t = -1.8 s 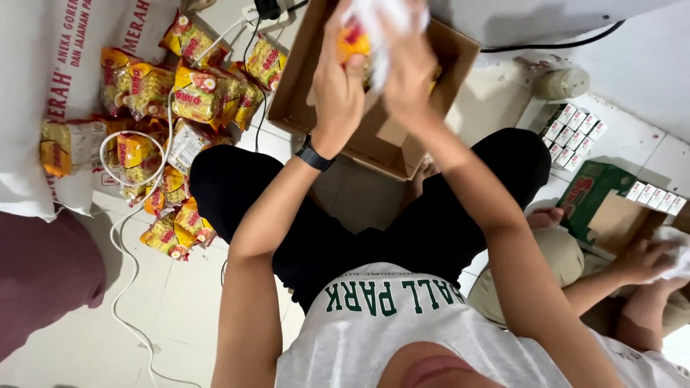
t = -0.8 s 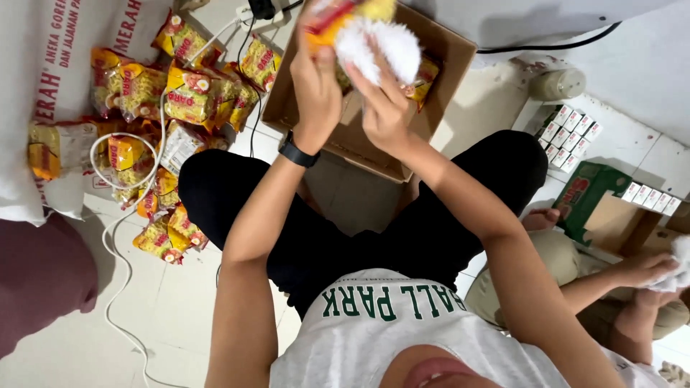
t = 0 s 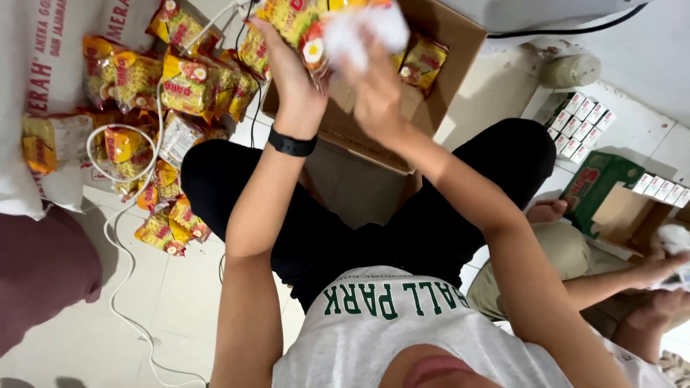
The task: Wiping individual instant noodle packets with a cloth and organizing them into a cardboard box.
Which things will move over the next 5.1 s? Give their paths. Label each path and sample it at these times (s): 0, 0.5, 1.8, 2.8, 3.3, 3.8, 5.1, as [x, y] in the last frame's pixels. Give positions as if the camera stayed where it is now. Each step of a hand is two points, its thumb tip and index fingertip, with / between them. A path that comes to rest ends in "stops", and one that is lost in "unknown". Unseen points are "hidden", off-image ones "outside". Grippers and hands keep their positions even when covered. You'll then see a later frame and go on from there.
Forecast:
yellow instant noodle packet: [302, 30] [301, 29] [316, 36] [321, 23] [307, 23] [344, 40] [324, 33]
fluffy white cloth: [367, 32] [342, 30] [356, 65] [364, 45] [397, 20] [403, 32] [379, 58]
left hand: [259, 22]/outside [267, 33]/[324, 18] [275, 31]/[323, 8] [269, 25]/[315, 5] [264, 18]/outside [299, 11]/outside [296, 2]/outside
right hand: [348, 68]/[341, 55] [341, 69]/[327, 60] [333, 116]/[320, 116] [342, 86]/[338, 77] [370, 65]/[356, 53] [404, 57]/[396, 46] [394, 68]/[385, 48]

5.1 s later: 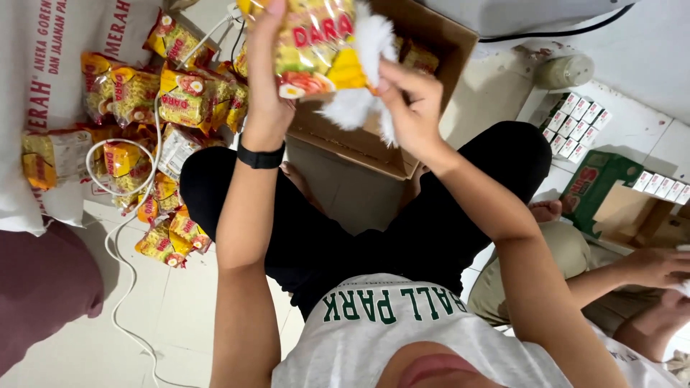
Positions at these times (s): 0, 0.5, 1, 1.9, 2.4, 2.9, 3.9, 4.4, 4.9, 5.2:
yellow instant noodle packet: [313, 45] [326, 45] [325, 38] [360, 55] [347, 21] [352, 34] [349, 48] [340, 40] [351, 63] [370, 55]
fluffy white cloth: [369, 67] [380, 56] [373, 64] [395, 64] [360, 57] [367, 40] [377, 21] [394, 1] [391, 42] [401, 67]
left hand: [283, 18]/[298, 3] [310, 23]/outside [335, 20]/outside [330, 24]/outside [329, 29]/outside [331, 34]/outside [309, 23]/outside [343, 25]/outside [345, 38]/outside [391, 62]/outside
right hand: [383, 76]/[374, 57] [385, 57]/[383, 26] [382, 53]/[375, 25] [397, 38]/[392, 9] [340, 99]/[327, 98] [373, 75]/[358, 64] [378, 61]/[368, 44] [381, 51]/[378, 27] [390, 54]/[387, 16] [414, 46]/[404, 5]

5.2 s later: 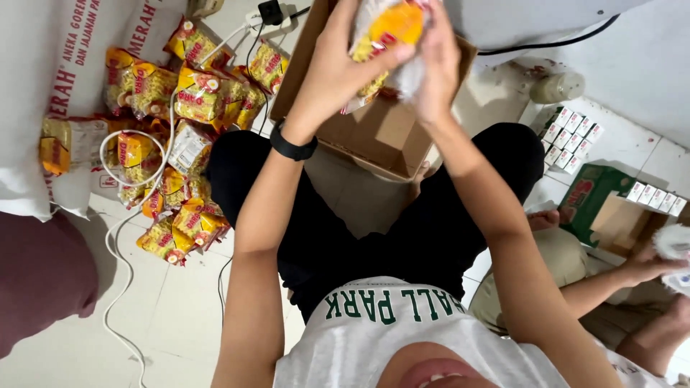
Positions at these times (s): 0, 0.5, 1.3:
yellow instant noodle packet: [383, 45] [372, 27] [420, 10]
fluffy white cloth: [410, 59] [420, 46] [458, 48]
left hand: [403, 48]/outside [404, 55]/outside [448, 50]/outside
right hand: [423, 39]/[415, 3] [485, 66]/[421, 47] [476, 55]/[469, 18]

